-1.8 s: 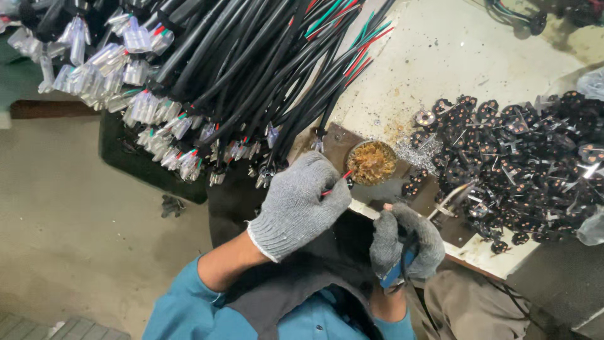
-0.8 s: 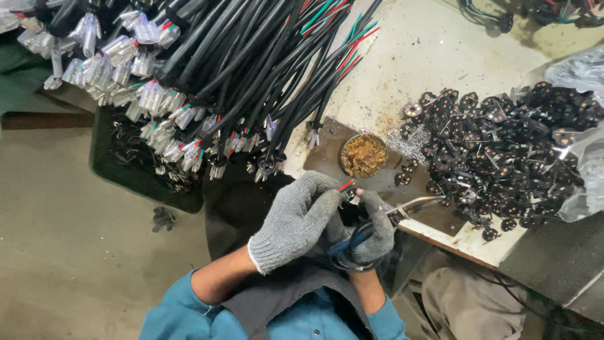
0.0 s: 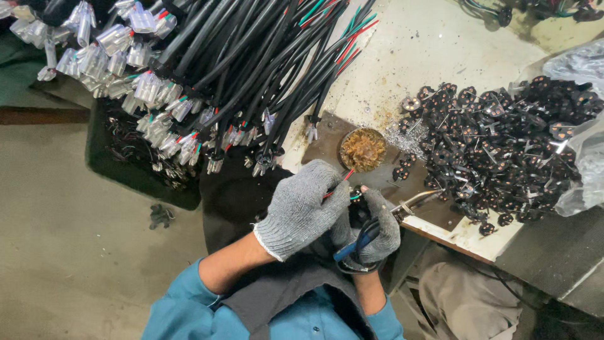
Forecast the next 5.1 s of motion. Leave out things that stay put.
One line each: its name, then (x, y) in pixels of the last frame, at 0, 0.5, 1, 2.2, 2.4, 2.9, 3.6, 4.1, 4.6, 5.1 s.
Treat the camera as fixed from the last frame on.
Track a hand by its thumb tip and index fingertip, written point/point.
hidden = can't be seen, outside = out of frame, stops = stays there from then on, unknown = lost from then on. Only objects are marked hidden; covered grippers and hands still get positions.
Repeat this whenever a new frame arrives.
blue-handled soldering iron: (379, 225) (381, 226) (372, 220) (408, 249) (395, 251) (382, 254) (392, 245) (373, 252) (384, 247) (410, 223)
black cable with round contact disc: (340, 187) (341, 185) (344, 191) (342, 194) (342, 195) (340, 198) (341, 197) (340, 199) (336, 195) (336, 187)
left hand: (347, 192)/(337, 186) (347, 184)/(338, 175) (340, 196)/(339, 191) (349, 200)/(334, 197) (351, 205)/(334, 202) (354, 210)/(335, 201) (350, 212)/(334, 199) (350, 216)/(333, 206) (350, 203)/(331, 196) (349, 194)/(335, 184)
right hand: (343, 205)/(367, 191) (342, 204)/(363, 194) (347, 202)/(358, 189) (380, 224)/(382, 217) (376, 233)/(379, 225) (370, 237)/(371, 231) (380, 239)/(383, 223) (363, 238)/(366, 231) (372, 227)/(373, 217) (401, 218)/(399, 202)

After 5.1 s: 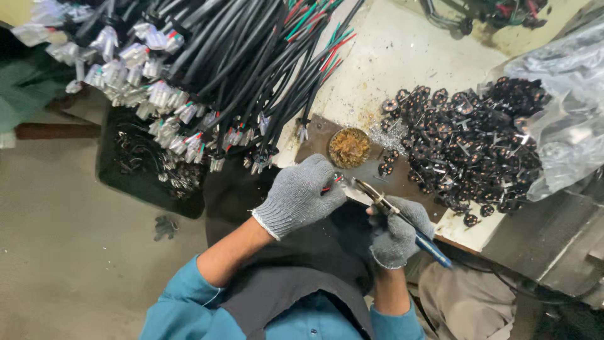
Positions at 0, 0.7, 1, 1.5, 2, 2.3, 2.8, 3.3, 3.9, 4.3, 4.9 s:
blue-handled soldering iron: (401, 219) (400, 221) (449, 242) (392, 204) (382, 209) (419, 225) (378, 216) (365, 227) (380, 199) (416, 220) (372, 222)
black cable with round contact disc: (329, 186) (330, 186) (333, 183) (315, 185) (316, 179) (316, 180) (316, 184) (310, 181) outside hidden hidden
black cable with red and green wires: hidden hidden hidden hidden hidden hidden hidden hidden hidden (299, 75) (330, 216)
small black contact disc: (385, 169) (385, 169) (385, 169) (384, 168) (372, 178) (353, 178) stops
left hand: (341, 193)/(329, 183) (339, 192)/(326, 186) (345, 190)/(331, 182) (325, 185)/(311, 181) (324, 180)/(312, 178) (326, 183)/(313, 179) (327, 185)/(312, 182) (313, 190)/(306, 171) outside (294, 100)/(292, 101) (330, 220)/(333, 213)
right hand: (392, 214)/(390, 200) (396, 216)/(393, 199) (438, 224)/(442, 207) (385, 190)/(388, 181) (359, 188)/(367, 180) (391, 195)/(410, 189) (380, 188)/(388, 179) (369, 199)/(375, 183) (387, 182)/(396, 174) (415, 210)/(415, 197) (370, 220)/(385, 204)

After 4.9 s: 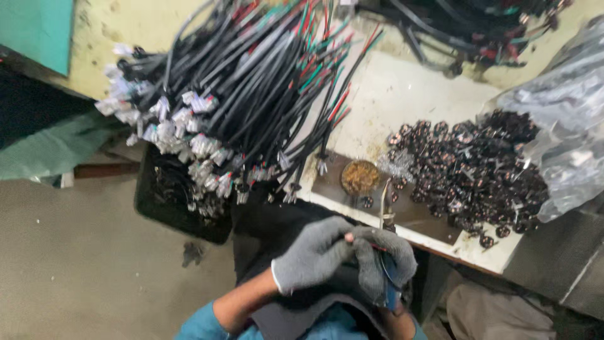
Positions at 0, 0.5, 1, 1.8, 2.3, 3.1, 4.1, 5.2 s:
blue-handled soldering iron: (388, 246) (428, 240) (406, 243) (407, 246) (401, 248) (394, 261) (402, 265) (393, 266)
black cable with red and green wires: (347, 241) (362, 238) (361, 235) (361, 241) (359, 235) (336, 222) (347, 222) (347, 222)
left hand: (348, 244)/(350, 237) (355, 241)/(354, 238) (357, 242)/(357, 245) (354, 239)/(356, 241) (358, 241)/(355, 240) (342, 215)/(338, 211) (352, 223)/(347, 216) (357, 227)/(345, 220)
right hand: (385, 243)/(399, 228) (396, 241)/(415, 230) (373, 242)/(400, 218) (369, 244)/(402, 224) (366, 238)/(397, 219) (368, 241)/(391, 236) (388, 257)/(393, 244) (386, 251)/(387, 245)

